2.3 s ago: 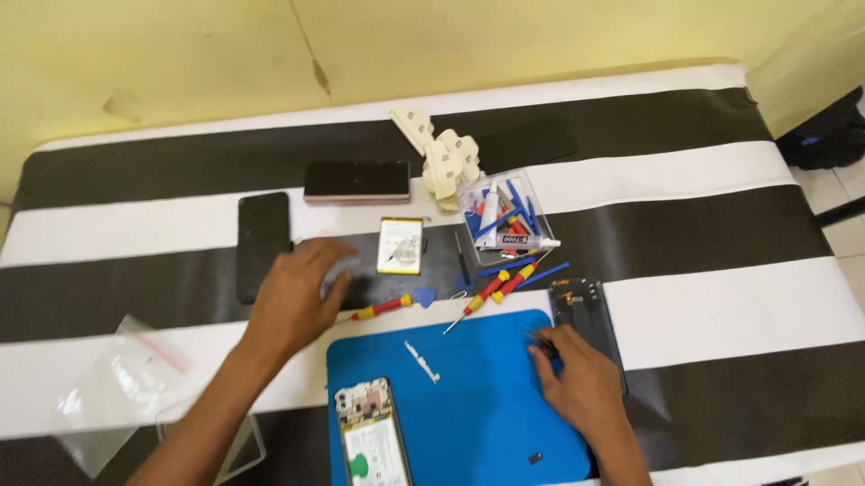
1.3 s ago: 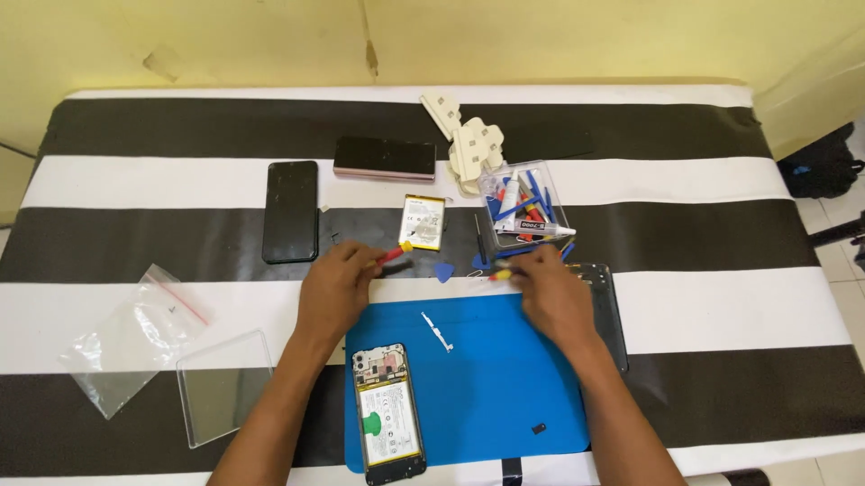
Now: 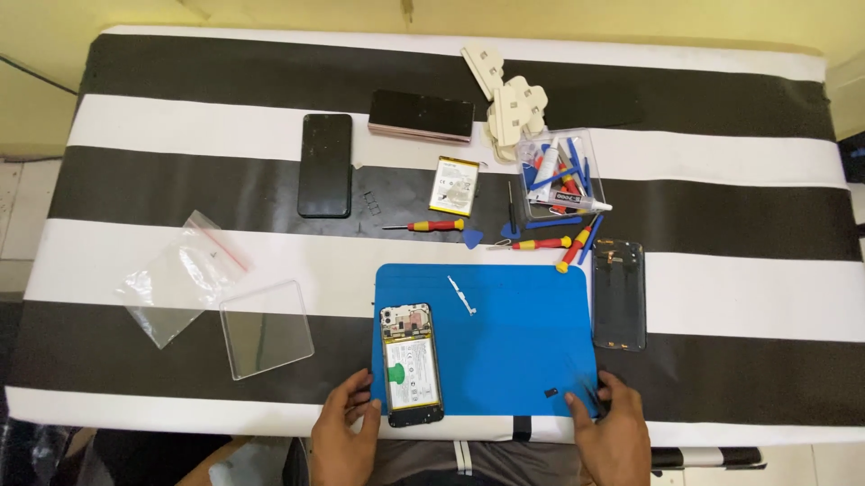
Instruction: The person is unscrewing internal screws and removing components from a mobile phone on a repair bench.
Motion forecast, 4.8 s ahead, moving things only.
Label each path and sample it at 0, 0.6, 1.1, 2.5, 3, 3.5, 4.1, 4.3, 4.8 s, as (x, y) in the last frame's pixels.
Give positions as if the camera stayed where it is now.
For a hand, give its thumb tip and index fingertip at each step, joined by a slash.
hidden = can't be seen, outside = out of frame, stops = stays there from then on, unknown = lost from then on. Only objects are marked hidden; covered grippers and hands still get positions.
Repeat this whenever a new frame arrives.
blue repair mat: (484, 339) (486, 347) (476, 358) stops
metal tweezers: (587, 392) hidden hidden hidden hidden (549, 328) (463, 338) (477, 350) (442, 383)
left hand: (375, 401)/(362, 373) (379, 400)/(370, 410) (371, 415)/(360, 424) (364, 402)/(351, 399) (364, 387)/(353, 369) (367, 364)/(368, 356) (368, 361)/(367, 354) (366, 359)/(367, 354) (376, 395)/(357, 359)
right hand: (570, 395)/(604, 376) (587, 395)/(584, 402) (580, 405)/(575, 403) (666, 341)/(664, 344) (594, 374)/(600, 368) (548, 342)/(551, 325) (464, 344)/(465, 325) (472, 356)/(476, 341) (430, 388)/(430, 358)

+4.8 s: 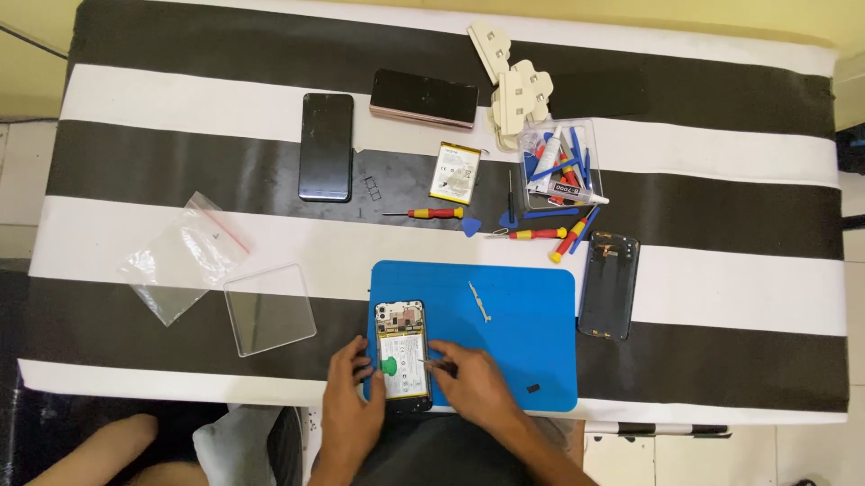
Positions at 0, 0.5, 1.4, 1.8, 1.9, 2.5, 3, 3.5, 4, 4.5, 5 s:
opened phone with exposed battery: (403, 356) (422, 342) stops
metal tweezers: (441, 363) (459, 360) (464, 336) (467, 325) (472, 317) (467, 319) (484, 317) (483, 315) (474, 310) (471, 311) (481, 331)
left hand: (379, 373)/(361, 339) (407, 353)/(399, 319) (422, 351)/(406, 316) (412, 346)/(404, 314) (410, 345)/(403, 314) (409, 343)/(405, 318) (409, 341)/(406, 316) (407, 326)/(411, 317) stops
right hand: (429, 367)/(431, 339) (447, 356)/(447, 335) (466, 350)/(462, 343) (469, 333)/(469, 325) (476, 324)/(477, 316) (473, 324)/(470, 317) (479, 323)/(464, 315) (485, 310)/(462, 315) (468, 308)/(457, 313) (469, 306)/(457, 308) (481, 332)/(474, 326)

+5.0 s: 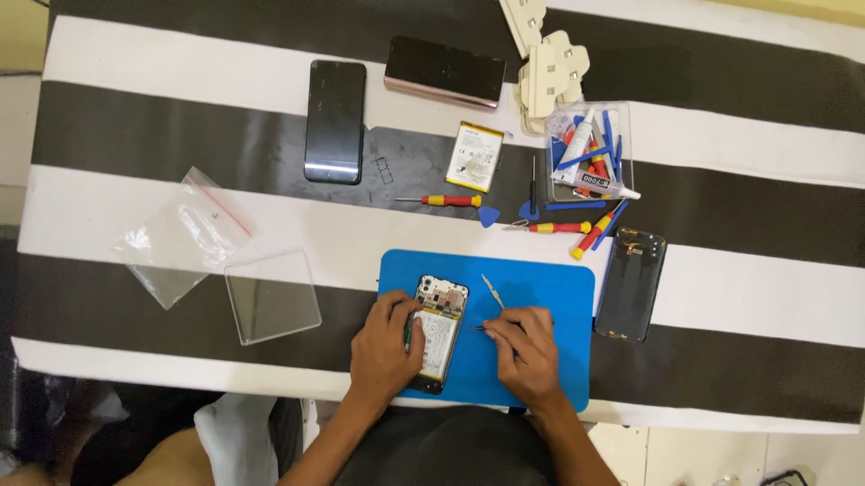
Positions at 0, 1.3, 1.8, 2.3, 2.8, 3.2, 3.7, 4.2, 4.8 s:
metal tweezers: (493, 328) (486, 317) (486, 316) (485, 315) (481, 308) (480, 308) (482, 298) stops
right hand: (493, 329)/(486, 323) (483, 318)/(479, 312) (483, 318)/(480, 312) (482, 318)/(479, 310) (476, 313)/(473, 306) (474, 313)/(472, 307) (473, 301)/(471, 302) stops

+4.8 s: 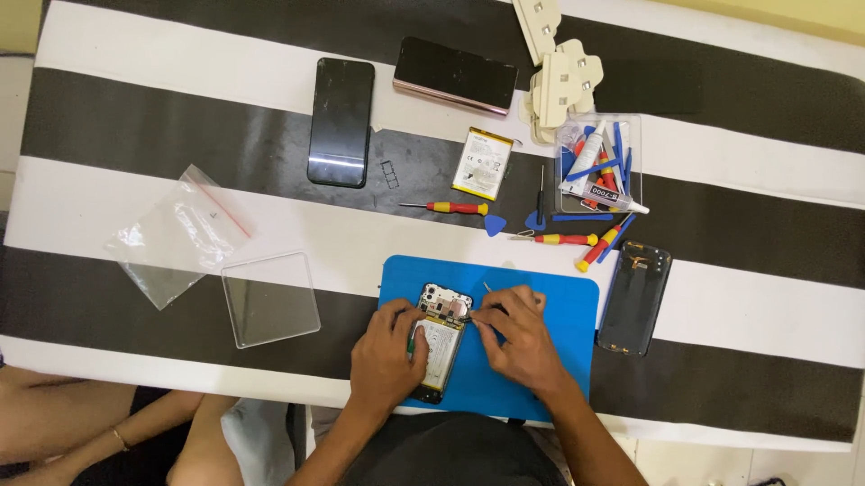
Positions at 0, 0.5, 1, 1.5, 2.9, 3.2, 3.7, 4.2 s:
left hand: (421, 330)/(417, 313) (421, 327)/(417, 316) (422, 328)/(418, 317) (437, 335)/(443, 306) stops

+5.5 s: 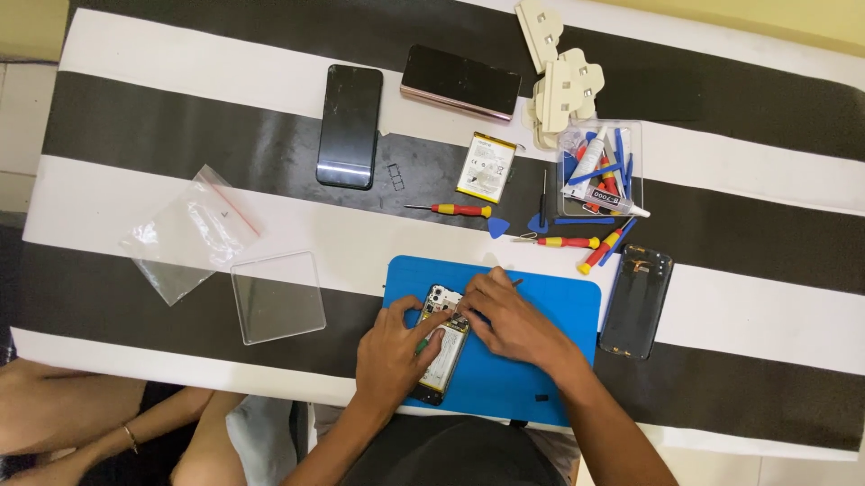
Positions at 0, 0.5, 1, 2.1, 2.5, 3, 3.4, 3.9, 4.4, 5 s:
opened phone with exposed battery: (438, 344) (437, 345) (437, 344) (438, 339) (432, 334) (430, 329) (432, 330) (433, 332) (434, 323) (432, 323)
metal tweezers: (487, 300) (486, 299) (486, 300) (558, 338) (567, 351) (552, 351) (542, 336) stops
left hand: (442, 333)/(445, 308) (441, 333)/(447, 307) (441, 332)/(446, 307) (458, 368)/(426, 311) (435, 367)/(436, 310) (434, 361)/(432, 310) (444, 351)/(434, 309) (448, 352)/(437, 299) (447, 347)/(430, 296) (443, 345)/(429, 297)
right hand: (461, 316)/(455, 308) (462, 316)/(455, 307) (462, 316)/(456, 309) (523, 338)/(515, 322) (544, 347)/(525, 336) (526, 368)/(514, 348) (564, 355)/(560, 332) (552, 285)/(557, 261) (564, 249)/(566, 229) (566, 262)/(571, 247)

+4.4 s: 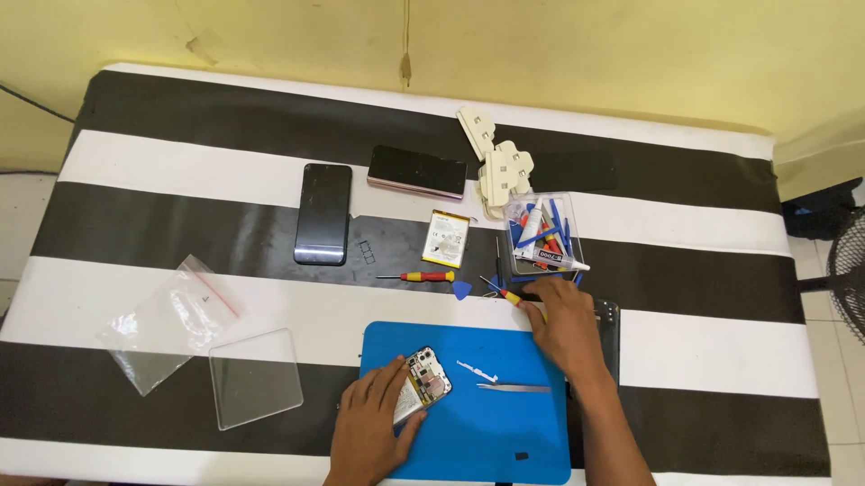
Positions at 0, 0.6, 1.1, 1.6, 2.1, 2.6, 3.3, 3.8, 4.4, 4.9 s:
red and yellow screwdriver: (511, 297) (520, 306) (533, 336) (517, 293) (521, 292) stops
thin black screwdriver: (499, 265) (499, 265) (499, 265) (499, 265) (493, 260) (466, 368) (455, 375) (459, 379) (448, 380) (449, 385)
right hand: (524, 306)/(523, 288) (527, 317)/(530, 304) (546, 322)/(553, 305) (524, 288)/(523, 281) (505, 274)/(516, 270) (480, 351)/(470, 358) (462, 364)/(452, 370) (456, 373)/(453, 374) (448, 379)/(442, 377) (452, 379)/(445, 381)

